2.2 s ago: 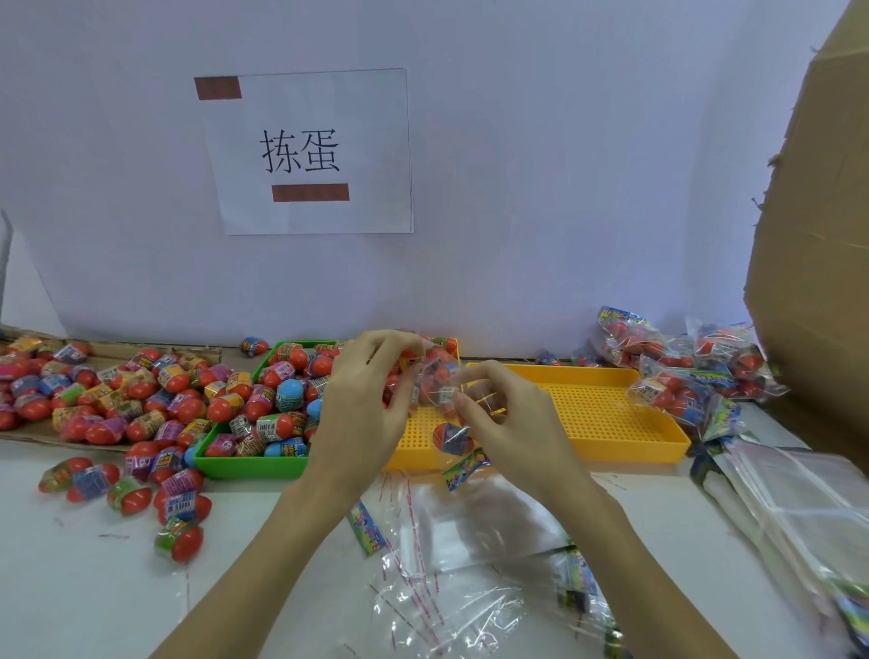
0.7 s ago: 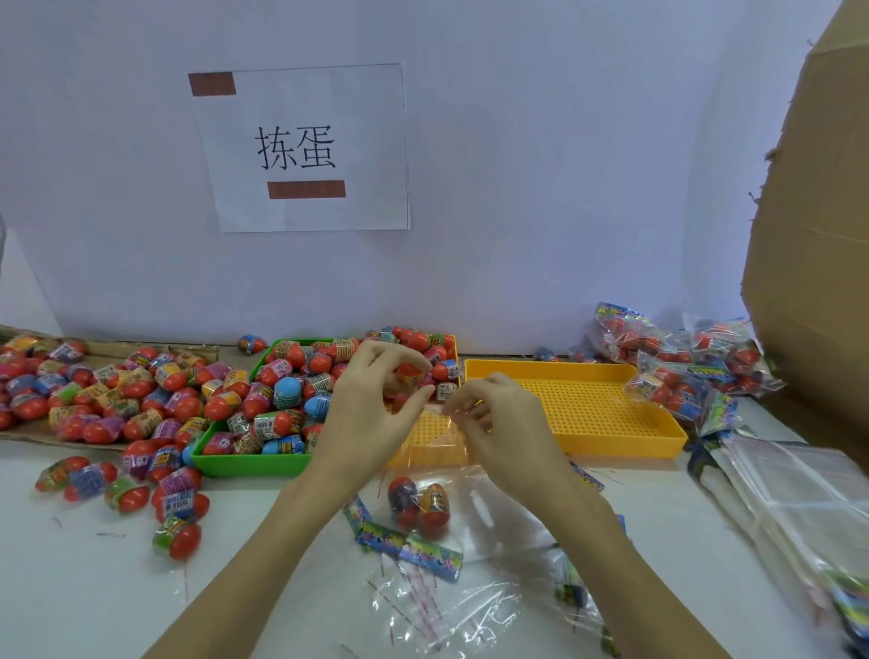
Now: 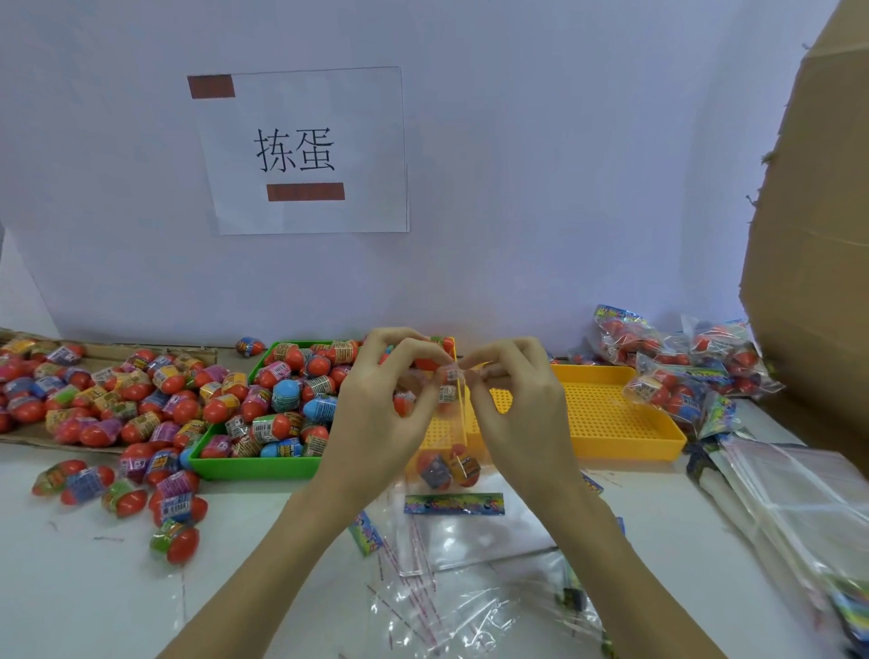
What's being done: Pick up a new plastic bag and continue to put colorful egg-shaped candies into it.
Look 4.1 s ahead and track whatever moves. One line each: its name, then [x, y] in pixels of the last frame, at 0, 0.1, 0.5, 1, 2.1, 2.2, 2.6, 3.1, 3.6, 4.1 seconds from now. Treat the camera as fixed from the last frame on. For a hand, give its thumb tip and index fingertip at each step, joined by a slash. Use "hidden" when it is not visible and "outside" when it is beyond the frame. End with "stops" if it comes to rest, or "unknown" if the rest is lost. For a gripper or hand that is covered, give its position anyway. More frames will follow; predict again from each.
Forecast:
clear plastic bag of egg candies with colorful header: [449, 451] [454, 452] [472, 445] [465, 443] [471, 384] [472, 385] [450, 410] [428, 428] [432, 423] [442, 422]
red egg candy with orange wrapper: [425, 364] [433, 370] [468, 431] [461, 431] [470, 365] [464, 367] [441, 398] [416, 416] [418, 409] [431, 403]
red egg candy with green wrapper: hidden hidden hidden hidden [372, 417] [371, 419] [354, 369] [371, 359] [385, 359] [425, 369]
left hand: [438, 376]/[446, 361] [450, 382]/[457, 366] [464, 397]/[457, 400] [455, 398]/[446, 404] [385, 407]/[387, 396] [385, 408]/[387, 399] [389, 345]/[388, 335] [402, 342]/[397, 327] [412, 352]/[395, 336] [426, 373]/[422, 355]
right hand: [475, 369]/[467, 362] [481, 370]/[472, 361] [490, 366]/[482, 358] [503, 349]/[507, 337] [487, 374]/[476, 358] [483, 369]/[473, 361] [463, 388]/[455, 389] [435, 408]/[432, 414] [440, 402]/[433, 403] [448, 393]/[442, 393]

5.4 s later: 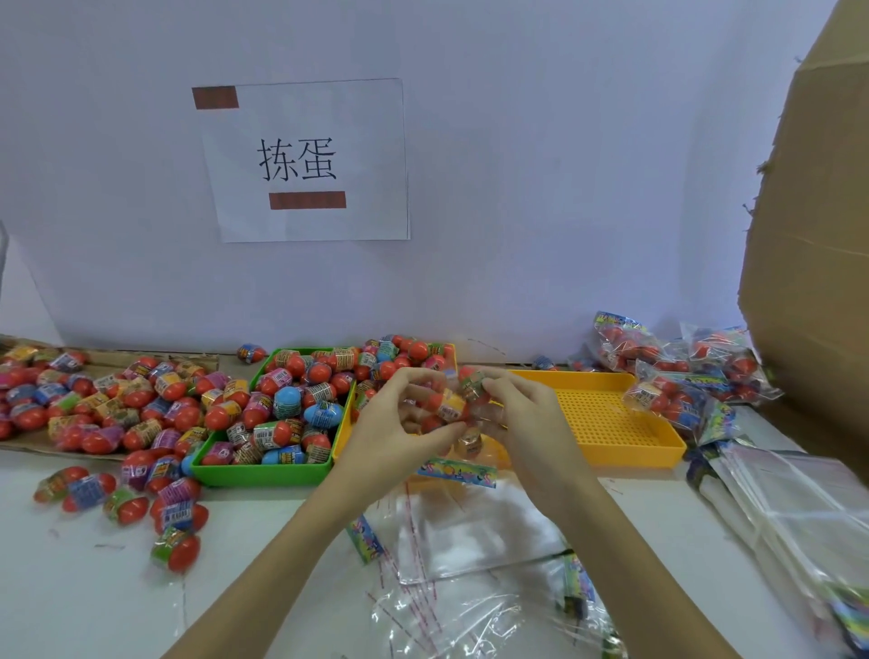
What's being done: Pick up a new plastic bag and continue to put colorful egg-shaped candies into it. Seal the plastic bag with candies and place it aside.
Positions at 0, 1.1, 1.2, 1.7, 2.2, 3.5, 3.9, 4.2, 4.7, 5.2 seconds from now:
clear plastic bag of egg candies with colorful header: [458, 419] [456, 434] [456, 439] [448, 456] [450, 458] [445, 482] [441, 454] [394, 422] [404, 434] [441, 441]
red egg candy with green wrapper: [470, 386] hidden hidden hidden hidden hidden [463, 433] [406, 403] [421, 411] [457, 415]
left hand: [463, 424]/[446, 376] [453, 395]/[451, 378] [456, 392]/[449, 371] [432, 384]/[442, 379] [435, 387]/[452, 379] [446, 398]/[463, 398] [411, 380]/[434, 384] [346, 365]/[370, 361] [361, 364]/[384, 359] [396, 367]/[418, 373]
right hand: [486, 383]/[459, 374] [468, 378]/[466, 400] [463, 380]/[464, 405] [461, 379]/[459, 363] [461, 384]/[459, 369] [461, 389]/[462, 381] [538, 357]/[537, 362] [554, 357]/[550, 363] [478, 404]/[455, 400] [477, 390]/[472, 397]

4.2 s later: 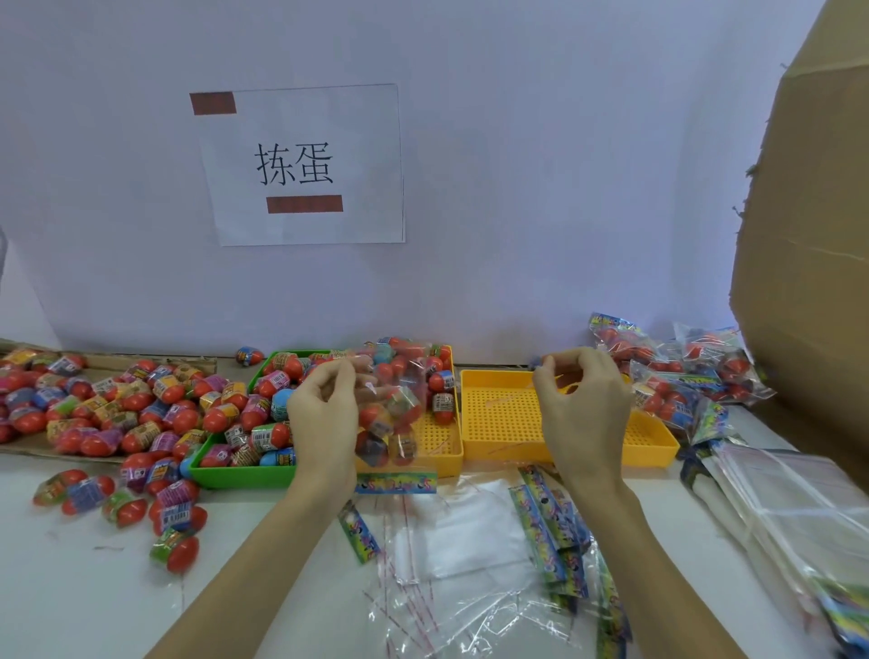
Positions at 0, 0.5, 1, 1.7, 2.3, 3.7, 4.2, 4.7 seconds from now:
clear plastic bag of egg candies with colorful header: [391, 424] [401, 435] [438, 442] [452, 437] [459, 442] [450, 420] [436, 414] [436, 404]
red egg candy with green wrapper: [403, 405] [418, 412] [454, 416] [468, 409] [476, 413] [468, 394] [461, 385] [452, 376]
left hand: [343, 367]/[367, 363] [359, 367]/[381, 361] [392, 369]/[415, 374] [419, 395]/[429, 392] [413, 405]/[425, 385] [424, 394]/[424, 368] unknown
right hand: [548, 359]/[545, 364] [474, 405]/[452, 402] [473, 391]/[468, 399] [491, 385]/[484, 385] [496, 386]/[485, 375] [488, 388]/[487, 380] [470, 378]/[458, 384] [472, 379]/[468, 377]

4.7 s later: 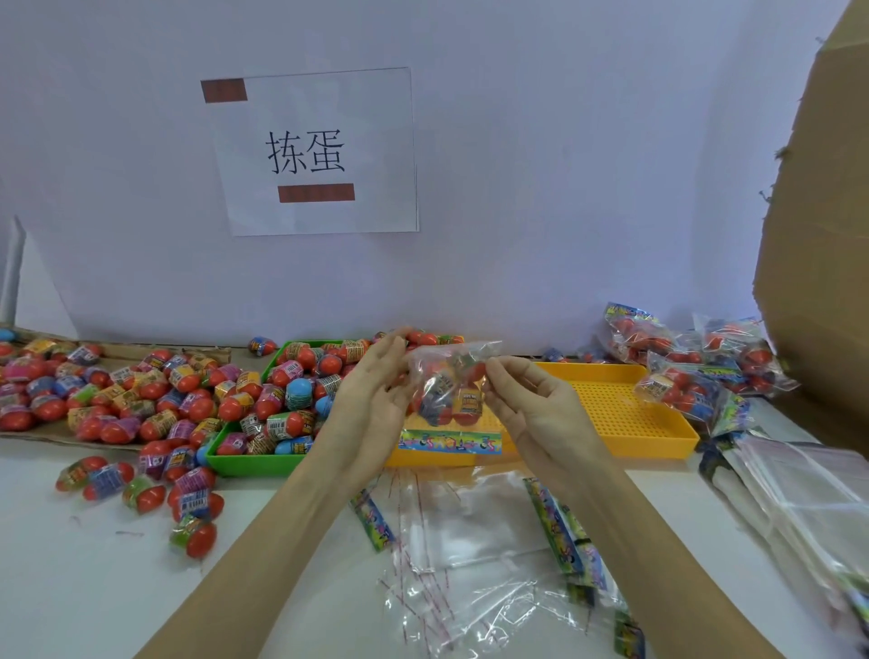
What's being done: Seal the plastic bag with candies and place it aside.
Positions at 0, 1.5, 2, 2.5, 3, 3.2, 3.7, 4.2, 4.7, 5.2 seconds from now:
clear plastic bag of egg candies with colorful header: [451, 394] [443, 388] [448, 410] [459, 383] [459, 348] [455, 346] [431, 375] [451, 361] [451, 358] [478, 392]
red egg candy with green wrapper: [467, 365] [461, 369] [471, 385] [472, 375] [473, 364] [469, 367] [451, 395] [473, 380] [468, 378] hidden
left hand: [415, 346]/[419, 332] [415, 358]/[433, 347] [421, 363]/[434, 363] [446, 390]/[456, 373] [436, 379]/[414, 355] [425, 373]/[410, 348] [412, 354]/[423, 352] [431, 360]/[430, 353] [427, 387]/[424, 374] [437, 395]/[449, 390]
right hand: [488, 368]/[483, 367] [516, 340]/[485, 346] [497, 359]/[489, 373] [510, 346]/[469, 391] [500, 357]/[482, 356] [495, 379]/[486, 360] [470, 393]/[457, 389] [493, 376]/[479, 382] [491, 377]/[474, 378] [486, 363]/[474, 366]

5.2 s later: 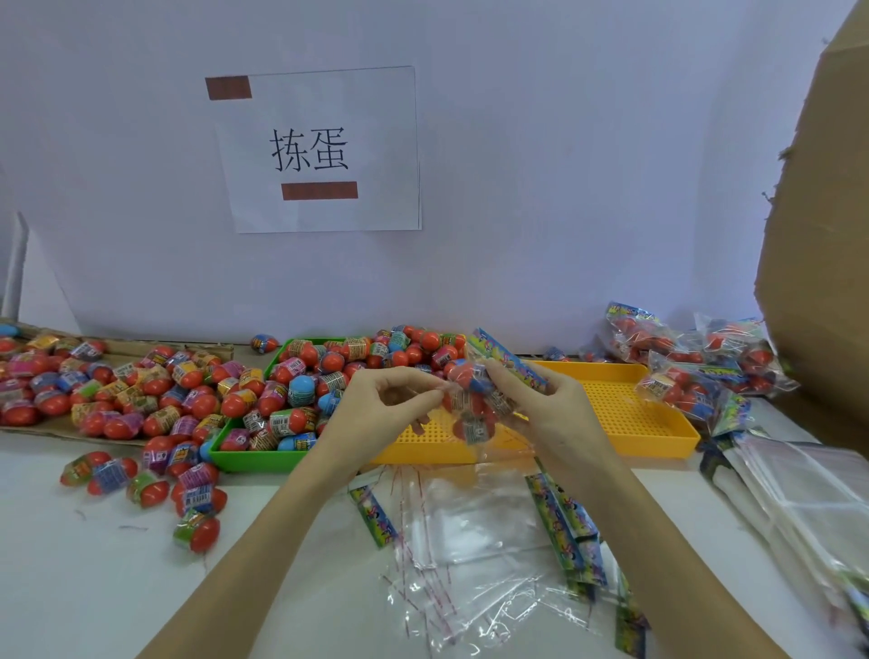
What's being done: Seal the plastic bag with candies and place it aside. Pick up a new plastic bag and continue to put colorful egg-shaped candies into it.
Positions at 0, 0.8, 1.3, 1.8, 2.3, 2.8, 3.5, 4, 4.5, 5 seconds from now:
clear plastic bag of egg candies with colorful header: [481, 390] [472, 402] [458, 363] [477, 370] [677, 375] [693, 379] stops
clear plastic bag with colorful header: hidden hidden hidden hidden [494, 507] [501, 506] [489, 360] [483, 365] [447, 392] [463, 390]
left hand: [439, 393]/[451, 388] [432, 375]/[440, 370] [453, 387]/[431, 336] [454, 413]/[432, 327] [483, 440]/[484, 427] [509, 500]/[517, 495] [416, 347]/[453, 365] [431, 376]/[434, 371] [439, 367]/[445, 370] [450, 364]/[426, 338]
right hand: [489, 361]/[477, 364] [503, 366]/[498, 373] [506, 369]/[498, 375] [501, 356]/[484, 367] [619, 352]/[630, 348] [557, 367]/[541, 355] [532, 360]/[528, 366] [516, 358]/[532, 332] [419, 439]/[436, 353] [485, 373]/[468, 371]

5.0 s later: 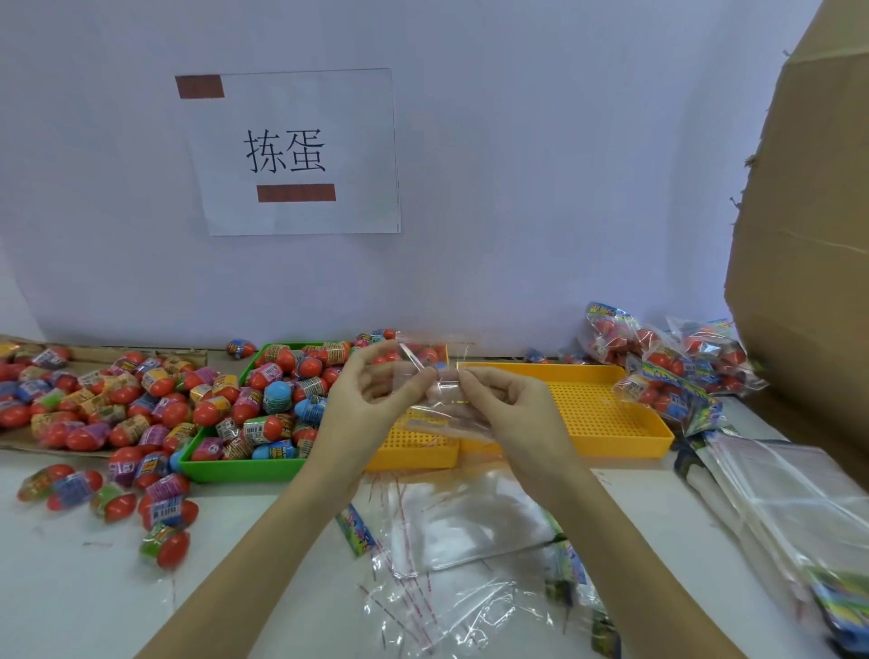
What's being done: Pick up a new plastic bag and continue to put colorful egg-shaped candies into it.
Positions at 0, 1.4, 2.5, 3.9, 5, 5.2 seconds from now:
clear plastic bag with colorful header: [441, 394] [381, 400] [372, 393] [418, 425] [426, 437] [422, 447]
red egg candy with green wrapper: hidden hidden hidden [470, 332] [422, 389] [414, 405]
left hand: [427, 369]/[404, 342] [431, 400]/[437, 409] [380, 359]/[370, 360] [441, 399]/[426, 387] [443, 396]/[434, 370] [443, 405]/[443, 388]
right hand: [463, 377]/[446, 375] [440, 389]/[439, 394] [435, 402]/[426, 391] [481, 337]/[472, 326] [439, 392]/[427, 363] [432, 396]/[427, 398]

